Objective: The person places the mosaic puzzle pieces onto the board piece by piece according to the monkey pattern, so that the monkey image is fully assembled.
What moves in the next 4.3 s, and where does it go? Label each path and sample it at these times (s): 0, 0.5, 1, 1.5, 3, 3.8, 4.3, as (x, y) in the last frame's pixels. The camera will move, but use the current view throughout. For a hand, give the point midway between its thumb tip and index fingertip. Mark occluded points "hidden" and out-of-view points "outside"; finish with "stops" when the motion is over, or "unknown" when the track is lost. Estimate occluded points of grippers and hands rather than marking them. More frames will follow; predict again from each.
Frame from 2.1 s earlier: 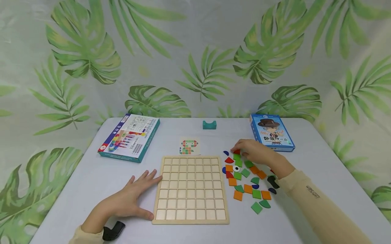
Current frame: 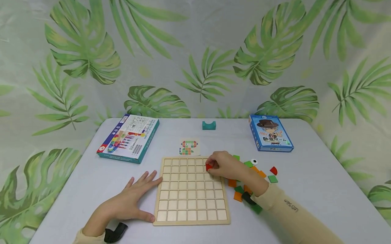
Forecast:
right hand: (210, 168) (208, 169) (207, 169) (222, 158) (241, 156) stops

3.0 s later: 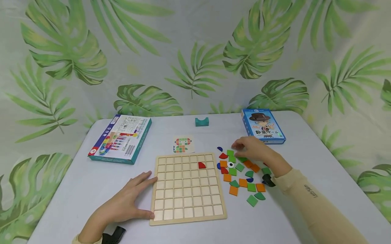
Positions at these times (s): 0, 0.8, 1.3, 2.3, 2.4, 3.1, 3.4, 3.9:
light green square tile: (230, 153) (231, 151) (231, 151) (209, 156) (206, 158) (194, 165) stops
right hand: (235, 151) (233, 151) (233, 151) (212, 157) (208, 159) (197, 166) stops

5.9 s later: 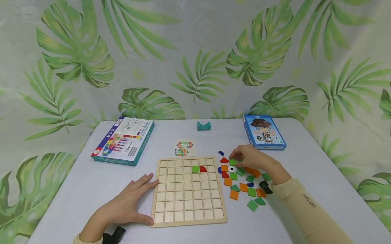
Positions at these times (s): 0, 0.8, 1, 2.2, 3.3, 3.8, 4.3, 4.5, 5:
light green square tile: (233, 162) (226, 157) (222, 156) (190, 167) (187, 169) stops
right hand: (234, 163) (228, 158) (224, 158) (193, 166) (190, 170) (189, 170) (191, 168) (197, 165) (223, 159)

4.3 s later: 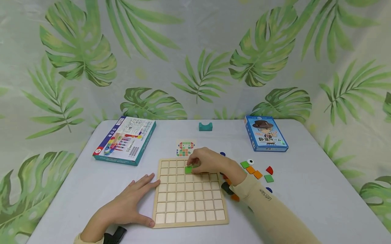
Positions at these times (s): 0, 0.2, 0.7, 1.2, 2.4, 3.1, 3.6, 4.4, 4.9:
light green square tile: (245, 164) (245, 164) (245, 164) (245, 164) (243, 163) (242, 161) (239, 160) (210, 159) (188, 165)
right hand: (193, 169) (198, 166) (225, 160) (240, 162) (243, 162) (242, 162) (240, 162) (212, 160) (191, 166)

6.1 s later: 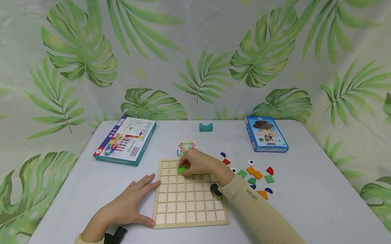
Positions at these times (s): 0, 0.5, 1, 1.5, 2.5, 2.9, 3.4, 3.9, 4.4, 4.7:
right hand: (184, 171) (183, 171) (185, 170) (200, 162) (227, 162) (227, 162) (228, 162) (227, 162) (230, 161) (231, 162)

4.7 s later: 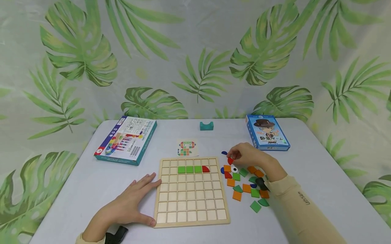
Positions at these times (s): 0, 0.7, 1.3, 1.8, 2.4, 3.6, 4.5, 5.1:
red quarter-circle tile: (230, 161) (228, 161) (228, 161) (217, 158) (191, 161) (173, 170) stops
right hand: (232, 161) (231, 162) (231, 161) (221, 159) (196, 161) (177, 170) stops

